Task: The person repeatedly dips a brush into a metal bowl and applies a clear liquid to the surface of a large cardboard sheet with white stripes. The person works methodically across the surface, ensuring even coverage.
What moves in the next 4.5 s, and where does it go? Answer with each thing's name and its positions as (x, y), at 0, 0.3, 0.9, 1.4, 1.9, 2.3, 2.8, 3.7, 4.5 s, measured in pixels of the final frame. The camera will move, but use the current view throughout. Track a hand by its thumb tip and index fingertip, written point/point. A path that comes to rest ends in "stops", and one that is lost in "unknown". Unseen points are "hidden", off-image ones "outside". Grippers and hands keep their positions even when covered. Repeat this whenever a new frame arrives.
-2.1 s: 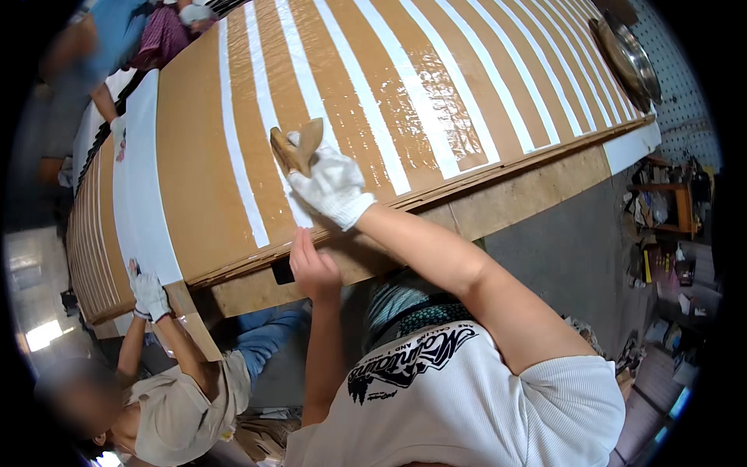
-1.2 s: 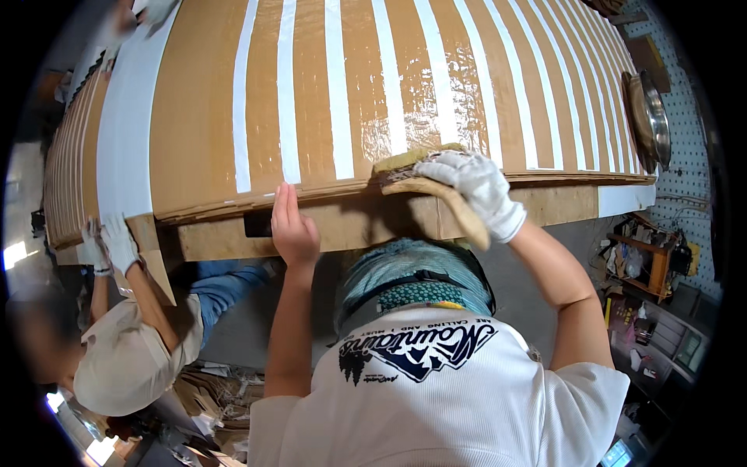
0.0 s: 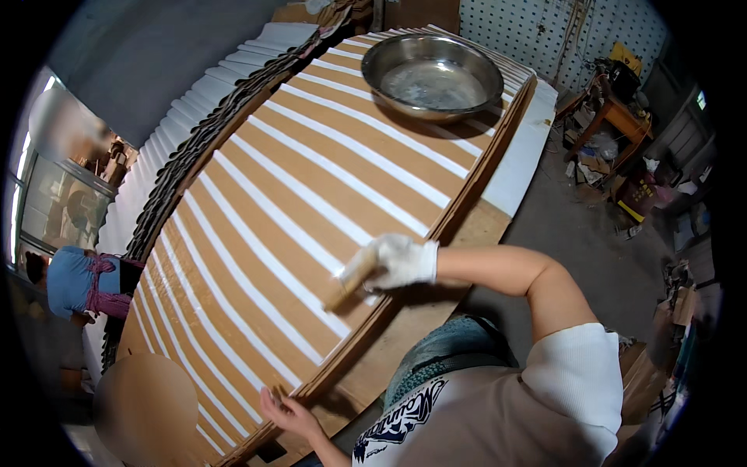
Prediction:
wide wooden-handled brush: (353, 278) (435, 56) (456, 76) (354, 89) (243, 281) (191, 208) (202, 254) (280, 333) (291, 317)
left hand: (283, 400)/(265, 389) (325, 374)/(310, 360) (346, 382)/(326, 371) (336, 387)/(308, 377) (327, 395)/(315, 380) (352, 404)/(341, 389) (334, 398)/(326, 385) (327, 398)/(308, 376) (321, 400)/(305, 379)
right hand: (364, 283)/(356, 282) (431, 50)/(450, 64) (445, 71)/(446, 69) (359, 80)/(351, 83) (249, 278)/(249, 263) (193, 208)/(194, 192) (204, 251)/(197, 244) (291, 338)/(284, 330) (303, 323)/(275, 325)

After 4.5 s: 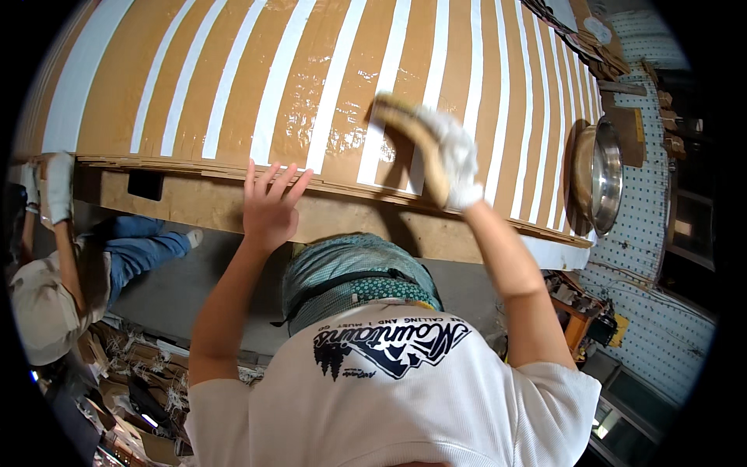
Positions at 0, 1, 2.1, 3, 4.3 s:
wide wooden-handled brush: (414, 131) (443, 3) (444, 156) (469, 54) outside
left hand: (286, 205)/(309, 173) (323, 219)/(343, 191) (337, 214)/(363, 185) (291, 175)/(239, 160) (291, 186)/(238, 161)
right hand: (407, 146)/(394, 114) (450, 13)/(462, 6) (454, 161)/(444, 153) (472, 68)/(485, 70) outside

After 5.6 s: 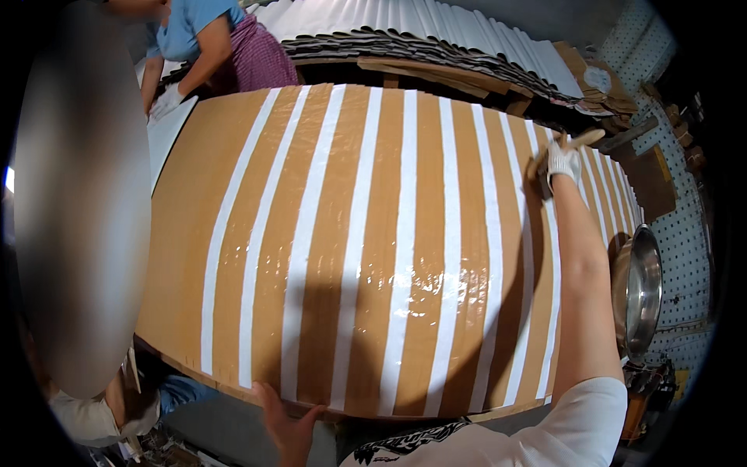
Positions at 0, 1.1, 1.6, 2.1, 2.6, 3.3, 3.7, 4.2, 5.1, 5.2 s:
wide wooden-handled brush: (553, 155) (359, 159) (521, 267) (382, 284) (381, 303) (450, 382) (466, 386) (416, 399) (332, 404) (333, 417)
left hand: (321, 412)/(267, 389) (317, 406)/(256, 387) (315, 405)/(273, 393) (289, 409)/(274, 392) (286, 411)/(272, 391) (285, 416)/(273, 392) (280, 414)/(272, 390) (320, 426)/(322, 411) (288, 413)/(275, 394) (288, 412)/(277, 393)
right hand: (535, 135)/(547, 141) (334, 187)/(340, 186) (520, 257)/(528, 250) (376, 305)/(388, 293) (380, 325)/(391, 310) (459, 384)/(450, 373) (472, 400)/(458, 390) (429, 408)/(418, 396) (354, 415)/(334, 401) (353, 421)/(336, 407)

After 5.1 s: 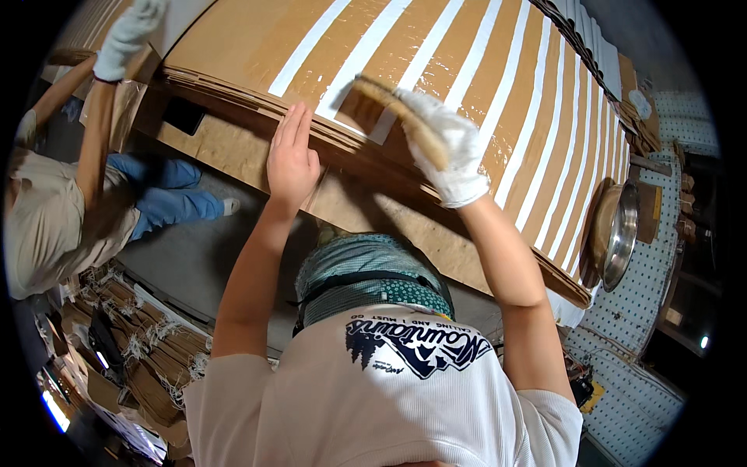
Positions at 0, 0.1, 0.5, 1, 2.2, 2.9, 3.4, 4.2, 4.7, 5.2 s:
wide wooden-handled brush: (394, 107) (376, 137) (415, 109) (438, 167) (548, 143) (529, 210) (535, 328) (572, 330) (618, 278) (622, 261)
left hand: (303, 147)/(309, 109) (304, 147)/(311, 109) (303, 145)/(313, 109) (298, 149)/(305, 113) (271, 144)/(285, 111) (287, 141)/(293, 102) (450, 264)/(443, 262) (568, 274)/(557, 281) (596, 216)/(592, 208) (607, 234)/(609, 223)
right hand: (410, 130)/(400, 104) (397, 149)/(387, 123) (425, 119)/(419, 93) (448, 177)/(443, 146) (545, 138)/(541, 149) (527, 225)/(518, 211) (537, 332)/(532, 328) (579, 335)/(575, 321) (626, 284)/(621, 272) (627, 266)/(624, 258)

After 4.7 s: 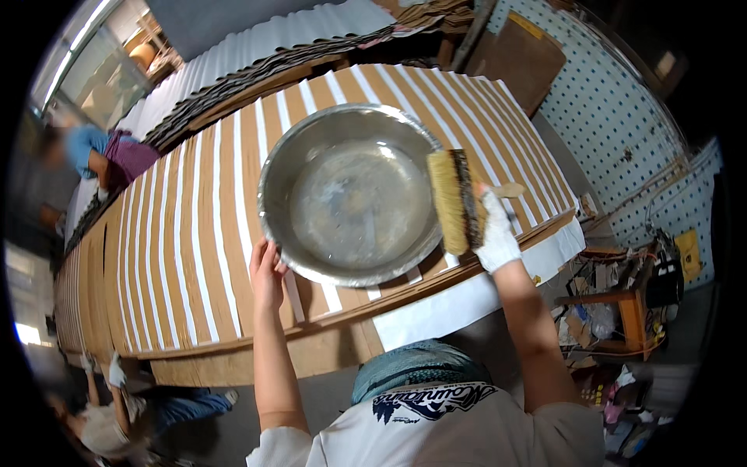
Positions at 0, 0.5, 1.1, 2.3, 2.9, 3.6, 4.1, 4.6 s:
wide wooden-handled brush: (460, 201) (441, 176) (591, 194) (591, 156) (564, 137) (561, 161) (571, 163) (567, 117)
large metal bowl: (354, 196) (370, 189) (559, 182) (571, 156) (547, 147) stops
left hand: (269, 242)/(271, 235) (275, 248)/(267, 237) (506, 226)/(498, 211) (571, 193)/(565, 189) (550, 185)/(543, 186) (584, 203)/(573, 205) (577, 216)/(574, 216) (558, 301)/(553, 299)
right hand: (485, 187)/(465, 184) (464, 165)/(449, 163) (605, 192)/(592, 188) (597, 150)/(592, 153) (568, 132)/(565, 135) (560, 150)/(560, 156) (570, 151)/(567, 157) (579, 110)/(571, 113)

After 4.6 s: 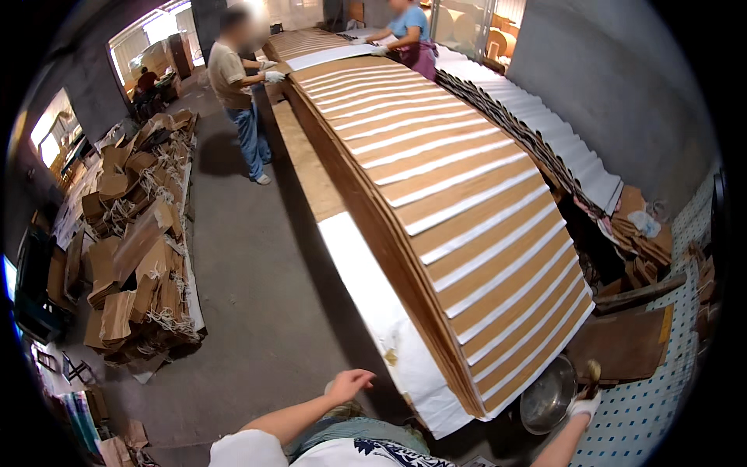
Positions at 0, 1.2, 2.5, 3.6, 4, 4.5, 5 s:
wide wooden-handled brush: (589, 379) (425, 131) (428, 89) (355, 105) (337, 107) (349, 112) (353, 112)
left hand: (369, 378)/(372, 376) (239, 229)/(240, 231) (306, 133)/(316, 130) (312, 127)/(327, 120) (315, 109)/(320, 105) (322, 115)/(322, 108) (324, 119)/(316, 115)
right hand: (603, 390)/(597, 383) (437, 128)/(433, 129) (423, 90)/(437, 91) (358, 110)/(361, 105) (338, 113)/(343, 105) (351, 116)/(356, 109) (357, 114)/(359, 112)

